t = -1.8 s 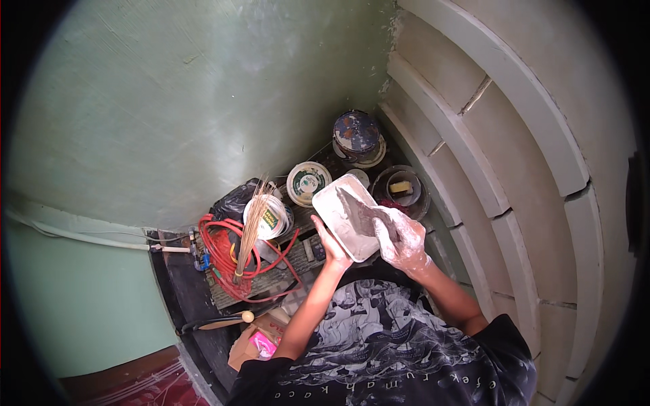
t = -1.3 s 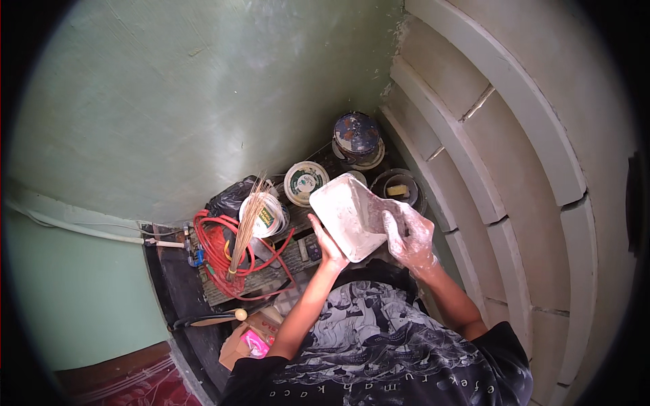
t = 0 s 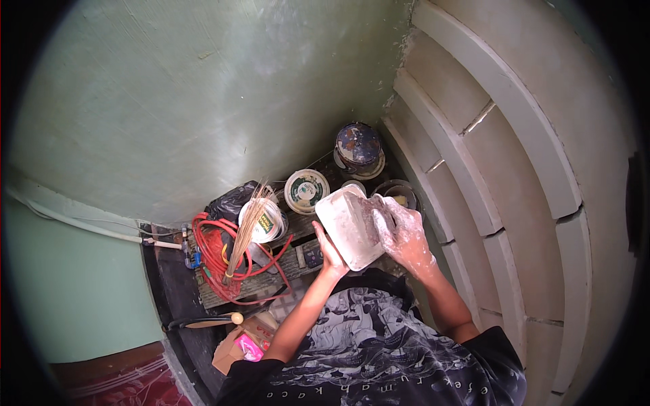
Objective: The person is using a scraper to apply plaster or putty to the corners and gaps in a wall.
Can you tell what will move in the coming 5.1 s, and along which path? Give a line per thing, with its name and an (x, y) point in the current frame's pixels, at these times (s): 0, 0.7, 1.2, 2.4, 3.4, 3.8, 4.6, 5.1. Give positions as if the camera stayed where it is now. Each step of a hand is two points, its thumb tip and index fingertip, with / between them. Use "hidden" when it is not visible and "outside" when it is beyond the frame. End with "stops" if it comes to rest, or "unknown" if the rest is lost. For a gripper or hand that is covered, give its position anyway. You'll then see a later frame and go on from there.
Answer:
white rectangular putty tray: (351, 227) (354, 229) (356, 229) (344, 230) hidden hidden hidden (339, 272)
putty-covered red scraper: (370, 215) (370, 219) (376, 220) (404, 159) (399, 121) stops
left hand: (311, 222)/(340, 205) (314, 223)/(344, 207) (319, 222)/(347, 207) (305, 235)/(324, 215) unknown
right hand: (377, 222)/(378, 202) (379, 230)/(380, 206) (381, 223)/(380, 205) (416, 163)/(415, 150) (391, 139)/(395, 139) (402, 145)/(399, 145) (403, 142)/(404, 142) (406, 127)/(403, 127)

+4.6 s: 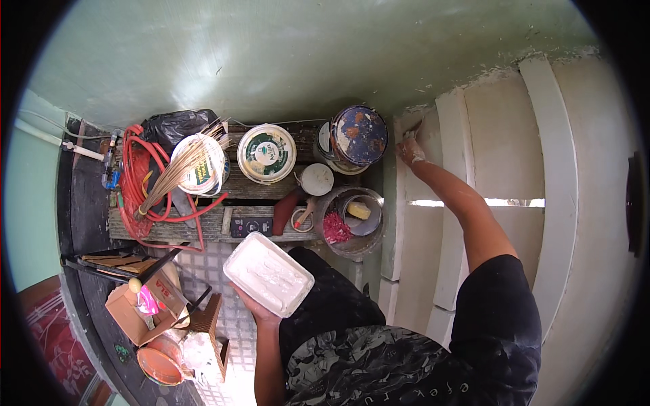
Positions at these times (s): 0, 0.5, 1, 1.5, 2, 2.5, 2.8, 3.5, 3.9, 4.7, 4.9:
white rectangular putty tray: hidden (268, 273) hidden hidden hidden hidden hidden (253, 270) (251, 270) stops
putty-covered red scraper: (411, 134) (412, 134) (403, 132) (407, 133) (426, 131) (416, 136) (408, 131) (425, 131) (414, 130) (405, 131) (412, 119)
right hand: (398, 152)/(398, 153) (413, 141)/(409, 138) (406, 134)/(404, 136) (410, 136)/(409, 137) (421, 133)/(417, 130) (417, 141)/(414, 138) (412, 135)/(408, 131) (413, 146)/(407, 137) (404, 141)/(402, 131) (401, 146)/(399, 141) (407, 134)/(403, 127)

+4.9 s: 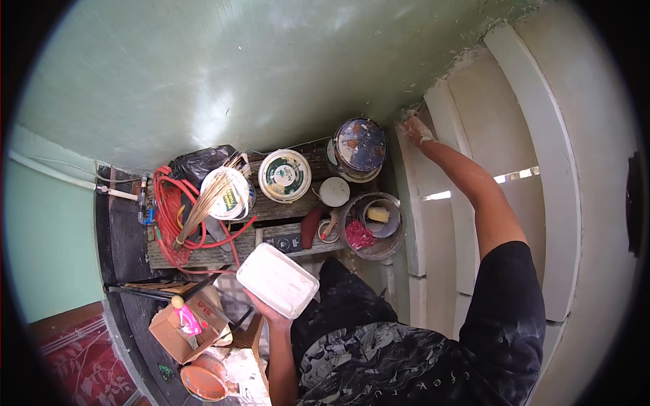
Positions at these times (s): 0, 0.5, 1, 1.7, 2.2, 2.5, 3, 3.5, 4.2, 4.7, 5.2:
white rectangular putty tray: (277, 281) (273, 279) (271, 276) (267, 277) (263, 278) (264, 270) (282, 255) (291, 260) (287, 251) (285, 247) (260, 263)
putty-covered red scraper: (411, 119) (412, 142) (422, 185) (408, 148) (409, 145) (415, 190) (308, 267) (289, 281) (297, 255) (364, 217) (409, 154)
right hand: (409, 134)/(405, 129) (404, 162)/(400, 156) (408, 197)/(406, 191) (403, 165)/(401, 158) (402, 164)/(397, 154) (405, 199)/(405, 192) (317, 274)/(324, 243) (287, 294)/(295, 261) (294, 260)/(297, 237) (376, 225)/(385, 207) (398, 167)/(399, 157)

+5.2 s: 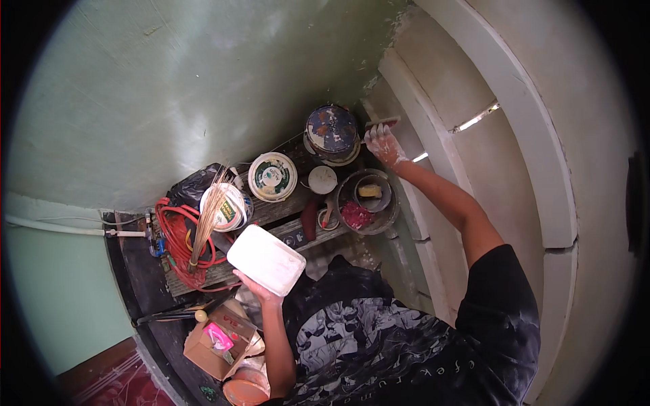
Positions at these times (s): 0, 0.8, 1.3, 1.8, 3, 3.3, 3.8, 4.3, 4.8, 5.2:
white rectangular putty tray: (266, 261) (267, 275) (269, 278) (270, 282) (271, 276) (272, 275) (272, 273) (273, 273) (271, 275) hidden
putty-covered red scraper: (381, 126) (385, 111) (382, 108) (378, 115) (392, 127) (395, 165) (399, 156) (408, 141) (405, 137) (387, 124)
left hand: (232, 271)/(248, 246) (238, 292)/(247, 264) unknown
right hand: (374, 141)/(372, 131) (385, 132)/(376, 126) (379, 125)/(377, 122) (376, 138)/(373, 135) (386, 150)/(379, 143) (387, 175)/(383, 169) (392, 168)/(388, 161) (401, 160)/(400, 157) (395, 155)/(392, 150) (380, 144)/(377, 138)

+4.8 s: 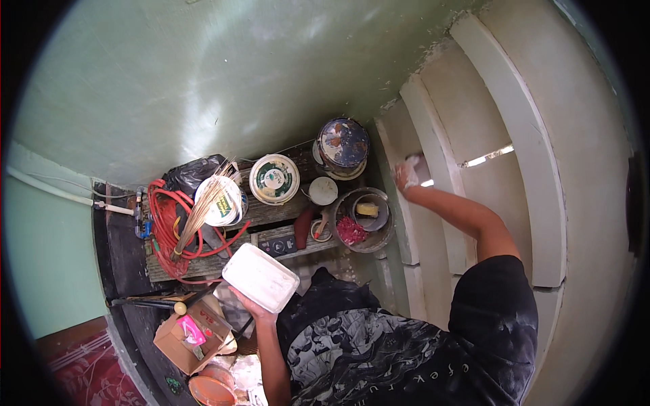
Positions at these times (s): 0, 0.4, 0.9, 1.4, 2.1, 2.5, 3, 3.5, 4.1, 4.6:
putty-covered red scraper: (411, 162) (396, 147) (384, 168) (403, 185) (381, 172) (399, 178) (399, 179) (412, 179) (414, 177) (405, 157)
right hand: (398, 179)/(396, 173) (385, 165)/(383, 158) (378, 182)/(374, 175) (388, 196)/(387, 190) (375, 183)/(374, 176) (388, 187)/(388, 182) (389, 192)/(387, 185) (398, 200)/(397, 193) (401, 192)/(399, 187) (392, 173)/(394, 168)

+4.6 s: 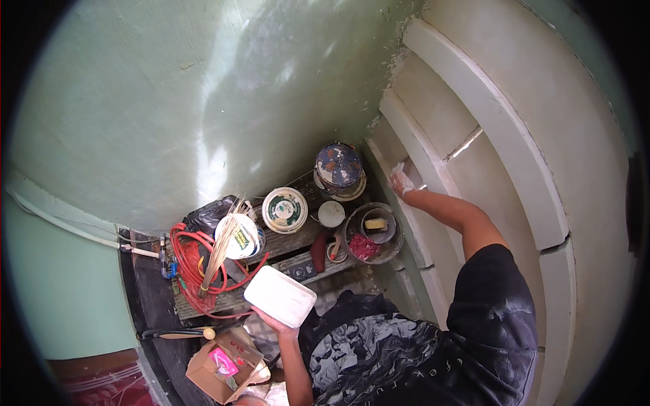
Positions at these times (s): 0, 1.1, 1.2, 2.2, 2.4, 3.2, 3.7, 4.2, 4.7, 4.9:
white rectangular putty tray: (280, 296) (283, 306) (283, 306) (286, 307) (287, 307) (285, 304) (279, 300) (269, 290) (301, 274) (318, 266)
putty-covered red scraper: (400, 167) (390, 165) (392, 170) (376, 159) (387, 150) (394, 162) (378, 145) (394, 199) (325, 267) (322, 279)
right hand: (391, 185)/(393, 180) (388, 182)/(380, 175) (388, 186)/(381, 179) (377, 174)/(370, 168) (382, 167)/(377, 162) (386, 179)/(379, 173) (374, 165)/(369, 159) (389, 209)/(386, 201) (336, 277)/(342, 261) (322, 292)/(329, 270)

